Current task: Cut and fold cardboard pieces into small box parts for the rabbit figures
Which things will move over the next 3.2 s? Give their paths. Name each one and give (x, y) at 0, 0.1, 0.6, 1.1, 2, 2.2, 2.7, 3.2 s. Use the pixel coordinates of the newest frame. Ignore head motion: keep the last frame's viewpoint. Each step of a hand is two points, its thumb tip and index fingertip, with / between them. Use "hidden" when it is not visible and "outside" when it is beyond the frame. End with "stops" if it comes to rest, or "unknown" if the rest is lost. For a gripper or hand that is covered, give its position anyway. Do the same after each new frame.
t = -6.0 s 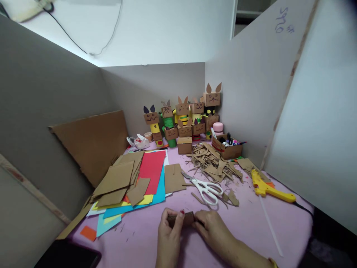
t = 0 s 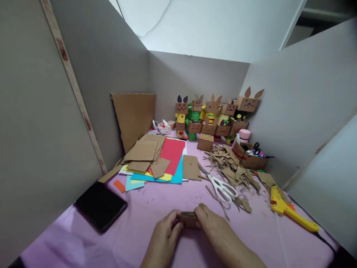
small brown cardboard squares: (189, 220) (189, 221) (188, 223) (203, 222) (203, 225) (201, 225) (194, 223) (198, 186)
left hand: (183, 224)/(190, 223) (182, 224)/(190, 223) (182, 227)/(191, 227) (189, 223)/(198, 225) (192, 224)/(199, 228) (187, 225)/(198, 212) (190, 227)/(193, 223) (200, 189)/(197, 184)
right hand: (202, 223)/(194, 225) (202, 223)/(195, 226) (201, 228)/(194, 231) (205, 227)/(200, 228) (205, 231)/(208, 238) (205, 232)/(209, 239) (204, 229)/(207, 234) (204, 193)/(198, 190)

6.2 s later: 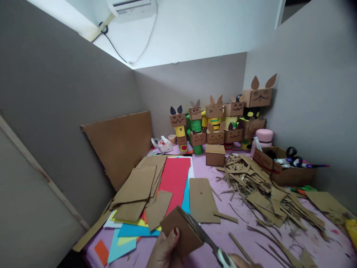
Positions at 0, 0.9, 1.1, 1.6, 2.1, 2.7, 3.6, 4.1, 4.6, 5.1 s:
small brown cardboard squares: (183, 232) (194, 235) (208, 249) (219, 257) (206, 250) (226, 258) (229, 256) outside (225, 267) (222, 267)
white-handled scissors: hidden hidden hidden (241, 232) (234, 238) (244, 238) stops
left hand: (180, 227)/(174, 206) (197, 238)/(196, 230) (211, 253)/(211, 242) (218, 262)/(218, 251) (209, 258)/(207, 242) outside/(231, 267) (209, 245)/(204, 214) outside/(233, 258) outside/(220, 260) outside/(226, 266)

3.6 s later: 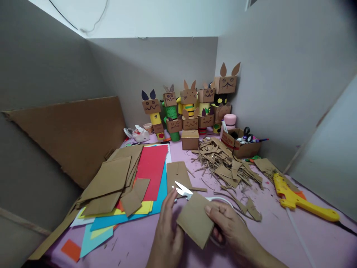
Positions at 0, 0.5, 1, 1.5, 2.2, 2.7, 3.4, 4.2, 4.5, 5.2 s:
small brown cardboard squares: (197, 220) (195, 235) (193, 228) (191, 229) (186, 224) (185, 223) (181, 219) (193, 216) (187, 212) (169, 197)
left hand: (182, 216)/(178, 193) (198, 231)/(200, 220) (193, 229)/(189, 225) (193, 228)/(194, 227) (183, 212)/(189, 203) (185, 210)/(186, 201) (180, 209)/(180, 201) (198, 232)/(187, 201) (185, 209)/(174, 192) (168, 199)/(163, 189)
right hand: (202, 205)/(207, 221) (197, 227)/(210, 239) (199, 238)/(201, 245) (195, 242)/(204, 248) (197, 234)/(209, 251) (204, 230)/(210, 244) (200, 214)/(206, 228) (200, 223)/(186, 216) (203, 211)/(192, 210) (217, 187)/(214, 187)

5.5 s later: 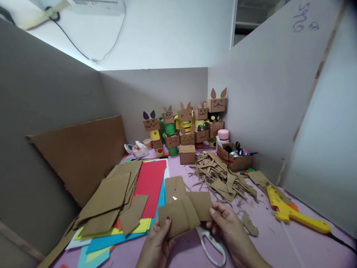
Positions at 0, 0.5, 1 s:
small brown cardboard squares: (178, 217) (162, 215) (175, 220)
left hand: (176, 217)/(169, 203) (163, 214)/(158, 205) (171, 218)/(163, 204)

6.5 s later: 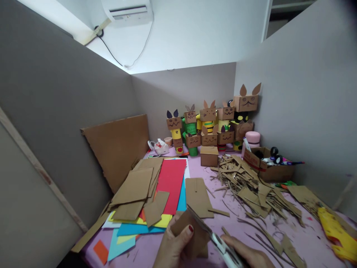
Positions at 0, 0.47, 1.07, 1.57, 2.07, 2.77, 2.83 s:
small brown cardboard squares: (192, 234) (192, 235) (197, 239) (211, 249) (214, 261) (213, 243) (214, 242)
white-handled scissors: hidden hidden (229, 222) (233, 222) (231, 222) (236, 216) (238, 214)
left hand: (194, 226)/(190, 220) (195, 226)/(190, 216) (200, 231)/(193, 226) (213, 243)/(197, 216) (205, 229)/(207, 234) (197, 227)/(204, 225) (196, 226)/(205, 224)

